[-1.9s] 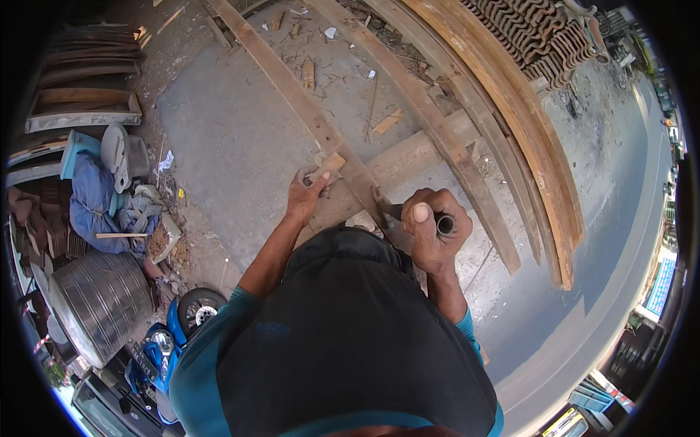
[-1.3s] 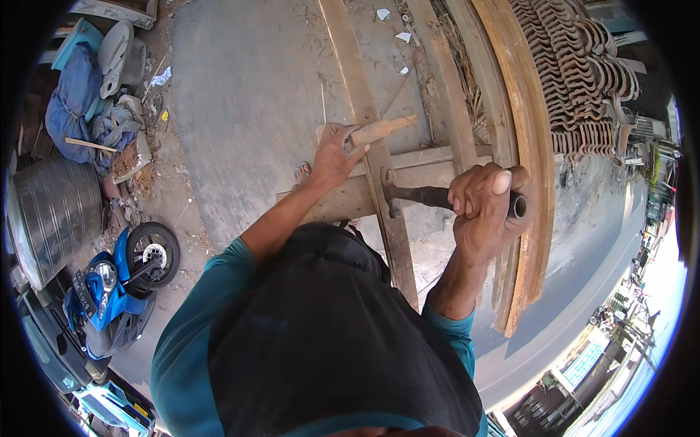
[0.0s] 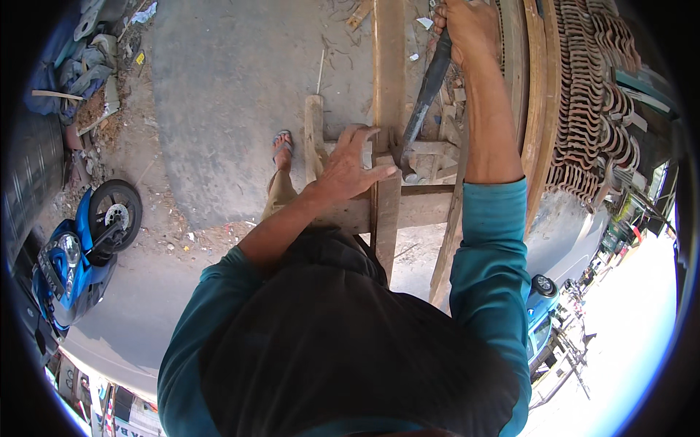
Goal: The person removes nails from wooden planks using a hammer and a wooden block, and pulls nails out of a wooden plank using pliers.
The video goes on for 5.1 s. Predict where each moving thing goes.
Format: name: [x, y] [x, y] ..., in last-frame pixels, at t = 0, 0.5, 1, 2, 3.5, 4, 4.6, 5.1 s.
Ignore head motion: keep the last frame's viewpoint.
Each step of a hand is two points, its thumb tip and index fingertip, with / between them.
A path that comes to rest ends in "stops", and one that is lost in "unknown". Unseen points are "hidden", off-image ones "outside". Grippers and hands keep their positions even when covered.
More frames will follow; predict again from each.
claw hammer with black handle: [430, 90] [420, 97] [474, 169] [474, 243] [445, 313] [443, 299] [392, 322] [382, 308]
small wooden block: [385, 163] [387, 165] [387, 165] [414, 152] [394, 195] [410, 104] [173, 204] [173, 132]
long wooden plank: [388, 87] [383, 54] [383, 50] [396, 87] stops
left hand: [392, 171]/[383, 136] [405, 70]/[365, 34] [402, 64]/[365, 32] [374, 170]/[381, 142] [370, 174]/[380, 162] [392, 94]/[386, 87] [176, 205]/[167, 190] [169, 138]/[168, 126]
right hand: outside/[450, 5] outside/[433, 2] [530, 98]/[513, 122] [540, 243]/[502, 229] [448, 326]/[431, 306] [460, 349]/[442, 320] [386, 358]/[383, 319] [403, 365]/[388, 328]

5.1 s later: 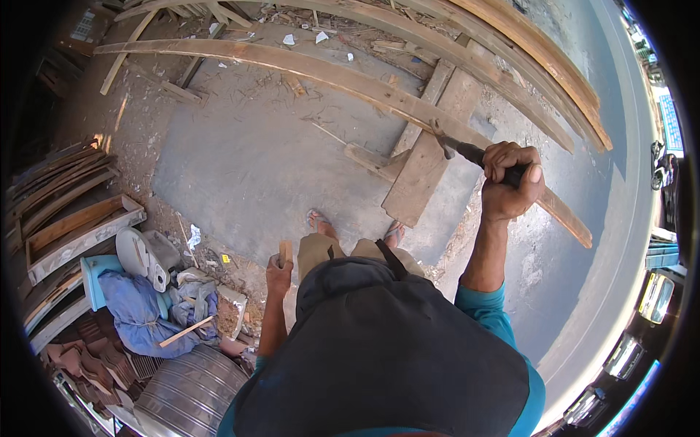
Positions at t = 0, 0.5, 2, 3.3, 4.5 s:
claw hammer with black handle: [474, 154] [429, 140] [392, 157] [405, 151] [327, 106]
small wooden block: [285, 252] [233, 179] outside stops
long wooden plank: [350, 82] [350, 82] [350, 82] [275, 95] [212, 77]
left hand: [289, 260]/[281, 256] [240, 186]/[233, 179] [270, 25]/[276, 16] [212, 93]/[220, 66] [194, 72]/[209, 77]
right hand: [541, 169]/[504, 165] [488, 132]/[460, 135] [434, 177]/[412, 180] [463, 148]/[442, 165] [395, 95]/[373, 120]

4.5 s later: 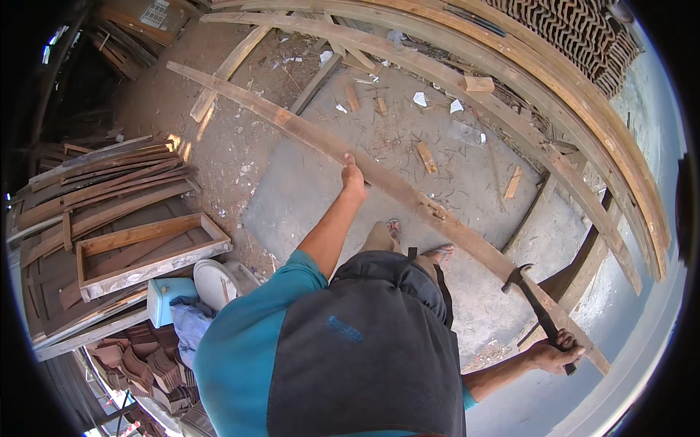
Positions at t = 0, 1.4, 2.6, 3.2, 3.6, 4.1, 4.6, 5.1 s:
claw hammer with black handle: [539, 311] [584, 348] [603, 367] [608, 371] [610, 370] [602, 376] [608, 364] [612, 360]
long wooden plank: [388, 184] [519, 261] [553, 304] [552, 305] [549, 303] [546, 300] [541, 294] [540, 293]
left hand: [346, 151]/[359, 156] [488, 203]/[485, 188] [518, 293]/[539, 276] [520, 293]/[538, 279] [519, 295]/[535, 280] [517, 294]/[534, 276] [517, 292]/[535, 273] [518, 285]/[538, 269]
right hand: [586, 347]/[568, 350] [601, 345]/[594, 342] [627, 381]/[621, 380] unknown

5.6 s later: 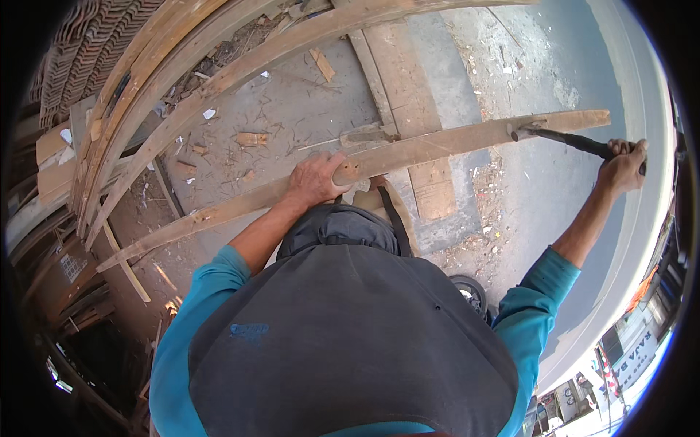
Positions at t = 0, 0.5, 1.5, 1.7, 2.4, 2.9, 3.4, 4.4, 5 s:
claw hammer with black handle: [574, 142] [561, 131] [363, 135] [340, 146] [231, 222] [248, 185] [245, 176] [253, 198] [306, 233]
small wooden block: [248, 176] [248, 176] [248, 176] [248, 176] [248, 176] [248, 176] [248, 176] [241, 227] [252, 239]
long wooden plank: [355, 167] [368, 161] [243, 179] [243, 179] [198, 181] [244, 160] stops
left hand: [350, 180]/[341, 150] [357, 180]/[351, 148] [278, 223]/[280, 225] [246, 214]/[260, 210] [181, 188]/[201, 176] [254, 230]/[257, 229] [261, 240]/[257, 241] [258, 245]/[258, 245] [261, 235]/[273, 229]
right hand: [643, 142]/[630, 149] [665, 166]/[633, 167] [325, 54]/[359, 71] [284, 93]/[321, 104] [228, 230]/[237, 221] [245, 193]/[257, 192] [246, 182]/[245, 175] [251, 218]/[249, 217] [271, 250]/[268, 245]

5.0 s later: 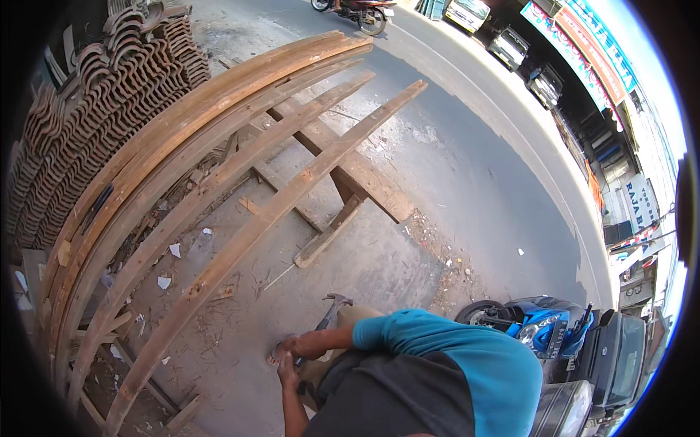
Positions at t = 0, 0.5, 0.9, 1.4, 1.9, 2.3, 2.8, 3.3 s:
claw hammer with black handle: [325, 321] [412, 289] [434, 316] [417, 295] [463, 210] [429, 198] [443, 218] [419, 238]
small wooden block: [275, 357] [336, 314] [313, 334] [302, 341] [284, 345] [293, 361] [285, 323] [297, 262]
left hand: [281, 354]/[289, 348] [325, 307]/[328, 312] [306, 327]/[303, 337] [304, 336]/[296, 342] [291, 342]/[282, 348] [299, 357]/[293, 362] [292, 318]/[284, 322] [305, 271]/[288, 263]
right hand: [301, 358]/[295, 356] [391, 292]/[390, 290] [433, 319]/[435, 321] [411, 296]/[412, 298] [493, 194]/[481, 191] [448, 180]/[444, 187] [483, 226]/[443, 216] [418, 256]/[423, 247]

